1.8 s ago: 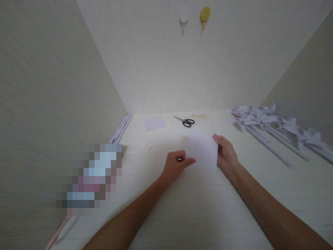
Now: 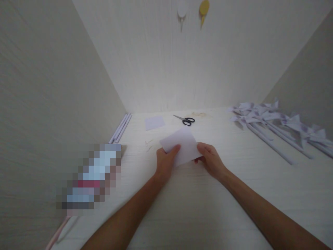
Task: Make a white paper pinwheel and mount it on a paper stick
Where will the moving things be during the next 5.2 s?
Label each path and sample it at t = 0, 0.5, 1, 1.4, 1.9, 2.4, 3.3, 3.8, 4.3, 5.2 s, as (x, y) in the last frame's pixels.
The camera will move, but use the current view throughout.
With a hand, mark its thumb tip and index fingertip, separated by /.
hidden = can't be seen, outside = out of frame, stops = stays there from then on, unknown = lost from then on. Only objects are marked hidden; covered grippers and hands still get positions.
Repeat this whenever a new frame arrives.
white paper square: (182, 145) (186, 146) (189, 150) (190, 150) (191, 149) (192, 147) (191, 149) (190, 149) stops
left hand: (180, 145)/(179, 144) (186, 148)/(186, 151) (193, 156)/(195, 166) (194, 158)/(197, 164) (183, 146)/(197, 154) (196, 156)/(195, 164) (196, 161)/(199, 163) (196, 152)/(197, 162) (195, 153)/(196, 160) (195, 155)/(195, 158)
right hand: (195, 145)/(192, 152) (190, 154)/(191, 152) (188, 154)/(191, 160) (189, 152)/(191, 155) (190, 151)/(191, 151) (189, 151)/(191, 153) (196, 145)/(195, 145) (194, 148)/(196, 149) (202, 142)/(200, 140) (206, 142)/(208, 142)

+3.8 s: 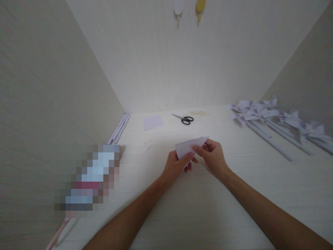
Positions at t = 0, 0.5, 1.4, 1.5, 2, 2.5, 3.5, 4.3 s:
white paper square: (188, 148) (187, 147) (187, 149) (187, 149) (188, 150) (185, 148) (199, 164) (196, 169)
left hand: (195, 151)/(196, 161) (194, 152)/(195, 159) (193, 154)/(194, 157) (193, 154)/(194, 157) (195, 155)/(195, 161) (190, 151)/(192, 159) (199, 163)/(198, 164) (186, 147)/(189, 145)
right hand: (193, 147)/(195, 148) (201, 141)/(198, 139) (204, 141)/(207, 141) (204, 141)/(207, 141) (207, 139)/(211, 146) (206, 135)/(202, 141) (206, 139)/(210, 149) (191, 147)/(194, 155)

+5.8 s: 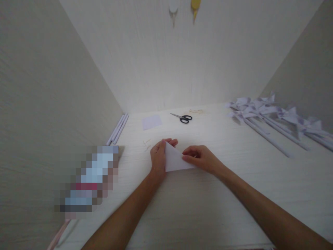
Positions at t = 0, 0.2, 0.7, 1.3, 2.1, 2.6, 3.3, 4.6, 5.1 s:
white paper square: (175, 160) (175, 159) (184, 150) (187, 146) (188, 144) (189, 145) (190, 144) (189, 146) (189, 149)
left hand: (166, 138)/(171, 140) (165, 139)/(170, 140) (168, 138)/(172, 139) (169, 139)/(172, 138) (170, 139)/(174, 138) (171, 140)/(175, 138) stops
right hand: (183, 158)/(183, 158) (182, 160)/(182, 160) (190, 145)/(193, 141) (199, 139)/(200, 131) (204, 135)/(204, 134) (205, 134)/(205, 134) (206, 133)/(206, 134) (205, 133)/(207, 138) (204, 135)/(206, 142)

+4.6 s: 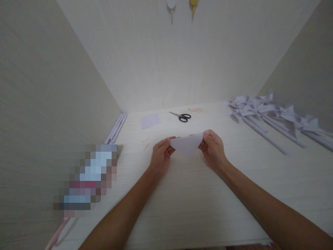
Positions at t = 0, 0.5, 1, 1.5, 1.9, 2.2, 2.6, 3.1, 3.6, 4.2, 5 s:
white paper square: (187, 144) (187, 148) (200, 148) (194, 156) (193, 155) (195, 156) (193, 166) (190, 170) (205, 152) (176, 158) (170, 157)
left hand: (170, 138)/(175, 138) (171, 139)/(174, 140) (187, 149)/(190, 154) (188, 152)/(187, 162) (188, 151)/(188, 160) (190, 152)/(189, 162) (190, 152)/(190, 159) (189, 151)/(187, 160) (191, 153)/(187, 161) (168, 138)/(167, 144) (154, 138)/(155, 146)
right hand: (203, 131)/(205, 137) (202, 133)/(204, 140) (208, 129)/(210, 134) (197, 136)/(200, 141) (189, 143)/(190, 145) (196, 136)/(198, 138) (193, 140)/(193, 142) (187, 145)/(192, 153) (205, 131)/(211, 139) (185, 156)/(190, 159) (186, 155)/(192, 160)

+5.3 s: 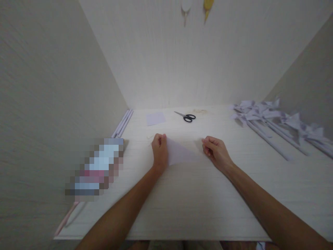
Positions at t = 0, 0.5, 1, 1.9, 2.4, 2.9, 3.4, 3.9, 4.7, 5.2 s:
white paper square: (177, 154) (185, 163) (190, 143) (187, 144) (183, 141) (181, 139) (176, 135) (175, 132) (186, 136) (188, 137)
black-handled scissors: (185, 116) (185, 116) (185, 116) (185, 116) (185, 116) (184, 117) (184, 116) (200, 133) (213, 137) (212, 136)
left hand: (163, 135)/(163, 143) (180, 139)/(177, 147) (190, 144)/(189, 147) (191, 147)/(190, 152) (186, 144)/(187, 147) (184, 142)/(186, 145) (179, 138)/(181, 139) (181, 139)/(181, 146) (186, 143)/(184, 151) (187, 142)/(186, 151)
right hand: (201, 140)/(207, 148) (189, 152)/(190, 152) (193, 145)/(192, 140) (188, 156)/(189, 154) (190, 136)/(192, 134) (188, 119)/(189, 118) (188, 120)/(189, 118) (194, 138)/(191, 137) (195, 141)/(200, 143) (196, 139)/(200, 143)

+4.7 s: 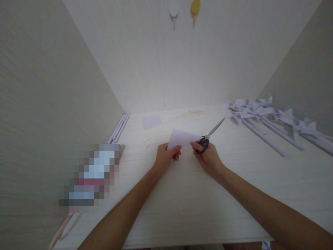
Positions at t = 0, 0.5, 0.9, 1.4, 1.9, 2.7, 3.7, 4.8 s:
white paper square: (182, 138) (184, 139) (186, 138) (182, 138) (166, 132) stops
black-handled scissors: (207, 138) (207, 137) (214, 136) (208, 134) (192, 151) (192, 152) (191, 152) (194, 130)
left hand: (181, 145)/(180, 153) (183, 145)/(182, 154) (182, 145)/(185, 151) (183, 147)/(184, 150) (172, 139)/(173, 141) (173, 141)/(175, 142) (173, 140)/(175, 142) (171, 141)/(174, 139)
right hand: (190, 143)/(195, 144) (191, 141)/(195, 144) (197, 137)/(203, 141) (197, 135)/(198, 142) (190, 155)/(203, 163) (192, 157)/(207, 165) (190, 157)/(203, 164) (192, 135)/(197, 140)

